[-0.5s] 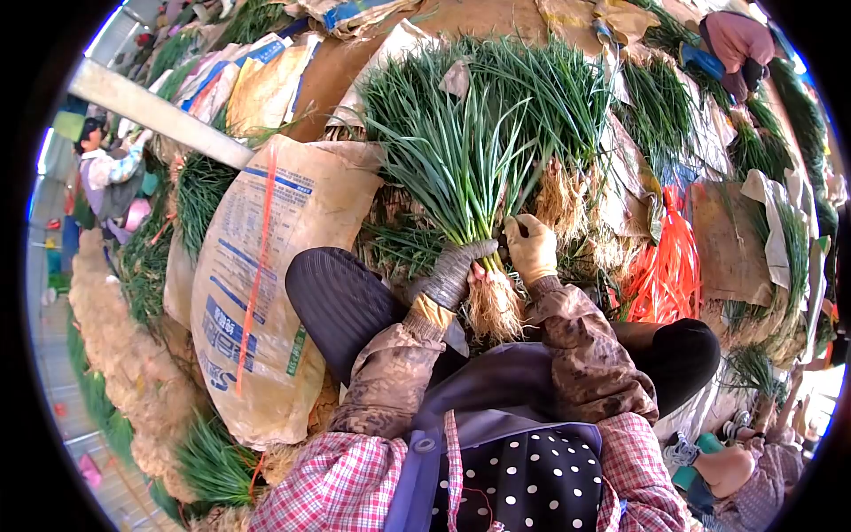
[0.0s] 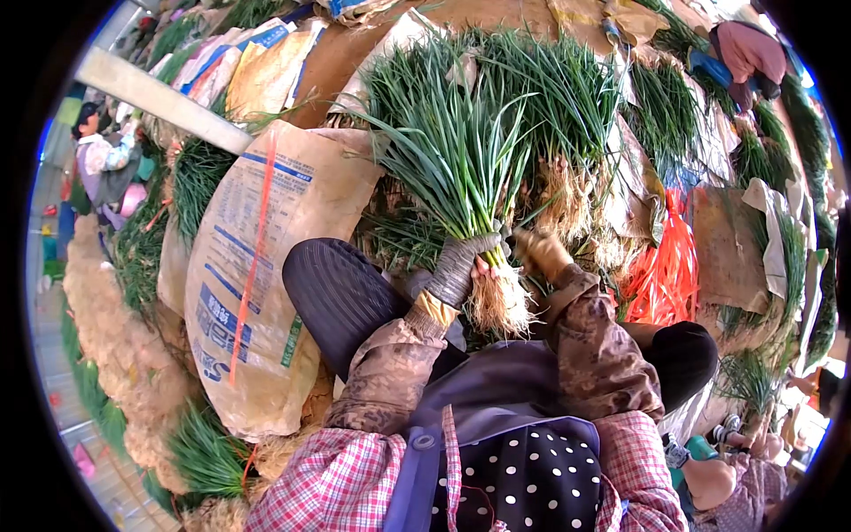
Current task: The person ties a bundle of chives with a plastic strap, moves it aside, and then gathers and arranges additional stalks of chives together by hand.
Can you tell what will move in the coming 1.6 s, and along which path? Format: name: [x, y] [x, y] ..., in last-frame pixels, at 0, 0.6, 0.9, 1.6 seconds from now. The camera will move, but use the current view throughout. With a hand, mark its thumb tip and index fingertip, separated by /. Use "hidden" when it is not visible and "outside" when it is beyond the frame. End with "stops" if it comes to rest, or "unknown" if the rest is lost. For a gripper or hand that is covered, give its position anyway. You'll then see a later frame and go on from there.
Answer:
left hand: [496, 241]/[498, 228] [503, 249]/[496, 254] stops
right hand: [524, 226]/[522, 236] [508, 221]/[517, 225] [516, 221]/[520, 217] [507, 221]/[510, 221]

